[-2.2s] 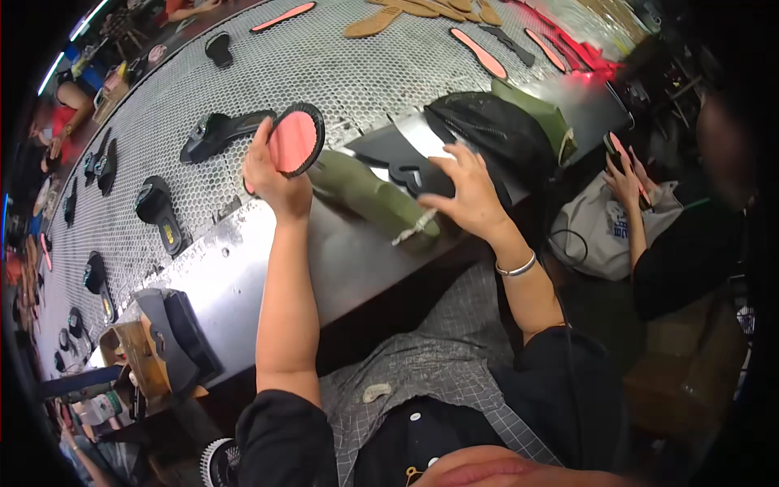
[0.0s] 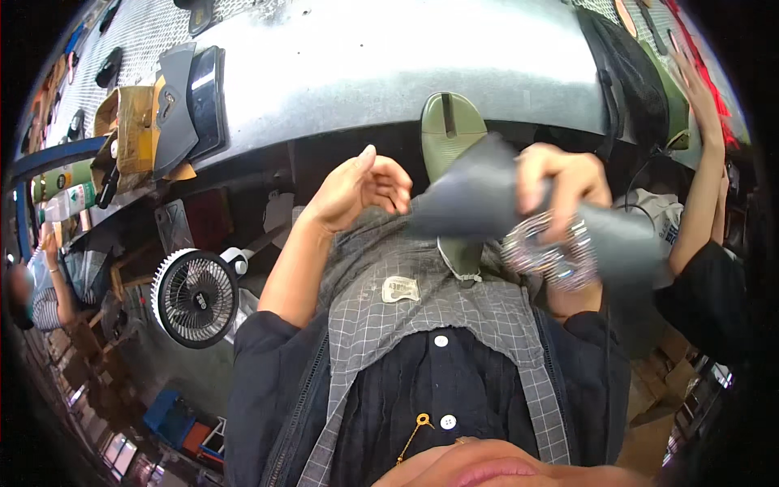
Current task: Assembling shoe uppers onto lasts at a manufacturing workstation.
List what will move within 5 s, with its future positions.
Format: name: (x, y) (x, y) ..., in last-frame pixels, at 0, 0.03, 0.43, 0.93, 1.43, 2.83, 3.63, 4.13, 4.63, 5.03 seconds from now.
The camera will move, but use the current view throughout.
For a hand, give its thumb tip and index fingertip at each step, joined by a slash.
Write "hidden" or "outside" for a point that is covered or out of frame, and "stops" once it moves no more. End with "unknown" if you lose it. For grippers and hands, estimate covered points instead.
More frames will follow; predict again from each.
green plastic shoe last: (454, 152) (454, 152) (454, 152) (454, 152) (446, 183) (421, 205) (410, 225) (447, 185) stops
pink and black insole: hidden hidden hidden hidden hidden (437, 137) (395, 162) (443, 177) (443, 185) (445, 185)
black upper with rhinestone heart: (536, 225) (496, 235) (455, 187) (447, 178) (446, 178) (430, 211) (414, 223) (419, 176) (417, 158) (417, 159)
left hand: (376, 158)/(408, 181) (384, 167)/(409, 191) (390, 155)/(397, 148) (384, 144)/(391, 152) (402, 139)/(414, 145) (436, 131)/(427, 109) (374, 158)/(385, 146) (414, 142)/(420, 95) (436, 157)/(411, 107) (435, 177)/(407, 119)
right hand: (560, 131)/(537, 127) (548, 157)/(523, 160) (517, 150)/(504, 162) (484, 145)/(480, 152) (484, 146)/(475, 158) (484, 165)/(485, 195) (467, 246)/(477, 249) (454, 195)/(440, 147) (472, 142)/(454, 136) (466, 162)/(456, 142)

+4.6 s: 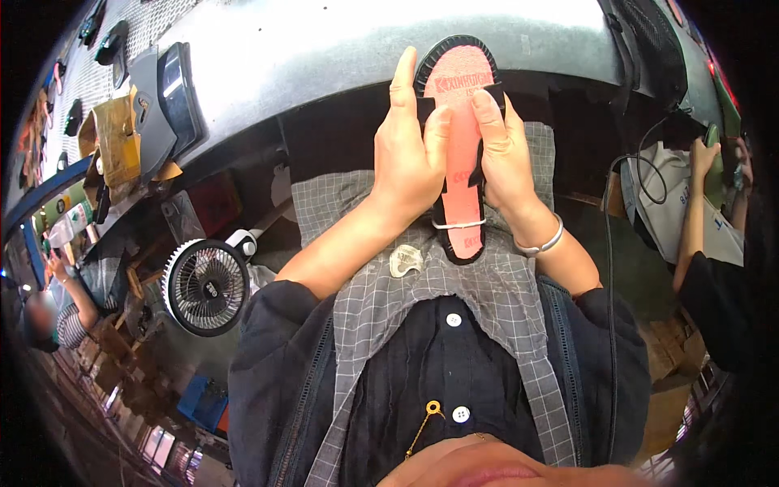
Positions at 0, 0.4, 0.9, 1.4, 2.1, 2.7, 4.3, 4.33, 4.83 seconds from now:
green plastic shoe last: (458, 152) (458, 150) (464, 144) (454, 104) outside outside outside outside (529, 6)
pink and black insole: (459, 144) (460, 144) (465, 138) (354, 30) outside stops
black upper with rhinestone heart: (428, 116) (427, 116) (434, 115) (408, 46) hidden hidden hidden hidden hidden
pink and black insole: hidden hidden hidden hidden hidden outside outside outside (288, 135)
left hand: (443, 114)/(410, 60) (444, 136)/(408, 74) (463, 183)/(414, 82) (437, 88)/(424, 25) outside outside unknown
right hand: (484, 95)/(464, 89) (480, 117)/(468, 96) (484, 155)/(474, 112) (461, 205)/(465, 115) outside outside (573, 76)/(579, 20) (575, 85)/(579, 29) (553, 77)/(574, 14)

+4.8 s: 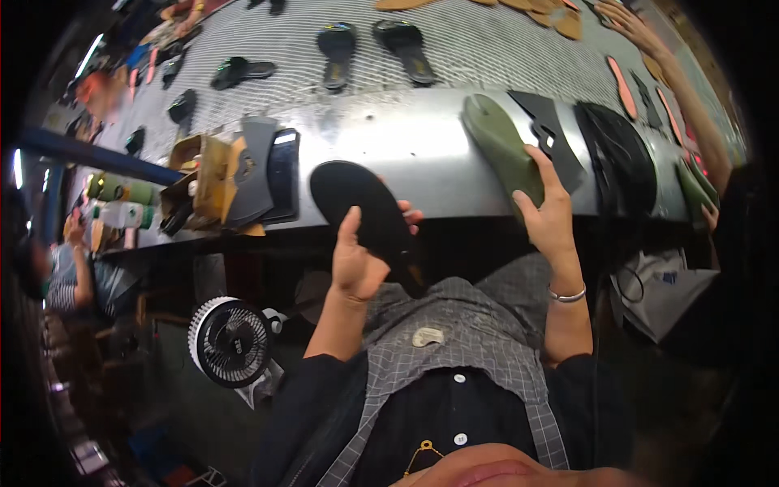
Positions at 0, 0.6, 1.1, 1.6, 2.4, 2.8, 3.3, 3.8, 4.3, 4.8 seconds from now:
green plastic shoe last: (505, 152) (424, 218) (464, 230) (485, 270) (490, 272) (490, 272) (510, 286) (532, 297) (539, 303) (473, 287)
pink and black insole: (365, 222) (432, 267) hidden hidden hidden hidden (504, 236) (533, 248) (535, 279) (482, 250)
black upper with rhinestone heart: (548, 136) (548, 136) (548, 136) (548, 155) (486, 262) (483, 261) (495, 278) (528, 288) (530, 302) (488, 283)
left hand: (349, 206)/(388, 189) (396, 216)/(427, 187) (444, 201)/(495, 195) (474, 262)/(509, 236) (454, 244)/(456, 245) (451, 239)/(455, 242) (481, 257)/(482, 255) (492, 311)/(481, 322) (502, 308)/(499, 291) (473, 265)/(470, 237)
right hand: (520, 196)/(531, 152) (483, 295)/(496, 280) (523, 233)/(521, 218) (550, 156)/(551, 145) (528, 250)/(524, 255) (522, 248)/(517, 248) (516, 250)/(502, 250) (511, 279)/(507, 280) (535, 257)/(526, 269) (504, 263)/(510, 283)

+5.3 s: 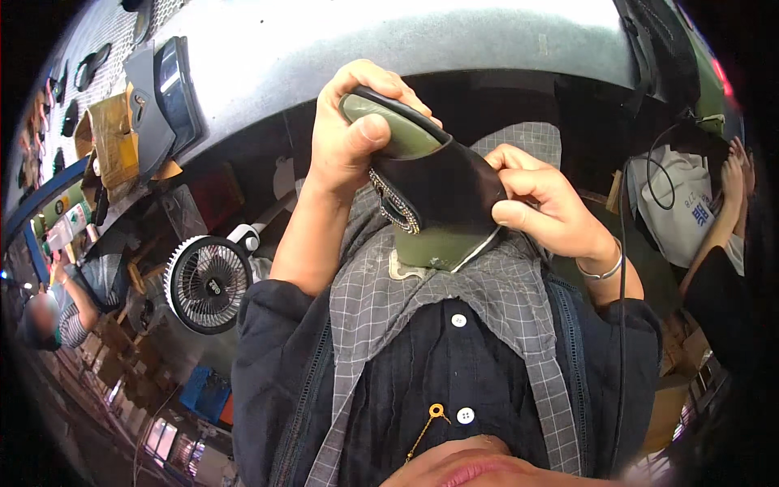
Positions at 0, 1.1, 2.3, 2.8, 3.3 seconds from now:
green plastic shoe last: (424, 189) (468, 153) (447, 109) (547, 137) outside
pink and black insole: (408, 113) (472, 146) (426, 150) hidden hidden
black upper with rhinestone heart: (436, 189) (435, 116) (450, 102) hidden hidden
left hand: (381, 134)/(394, 92) (444, 122)/(406, 53) (479, 193)/(418, 76) unknown
right hand: (505, 202)/(519, 211) (509, 96)/(475, 86) (482, 196)/(497, 123) (549, 219)/(535, 107) (596, 70)/(628, 34)

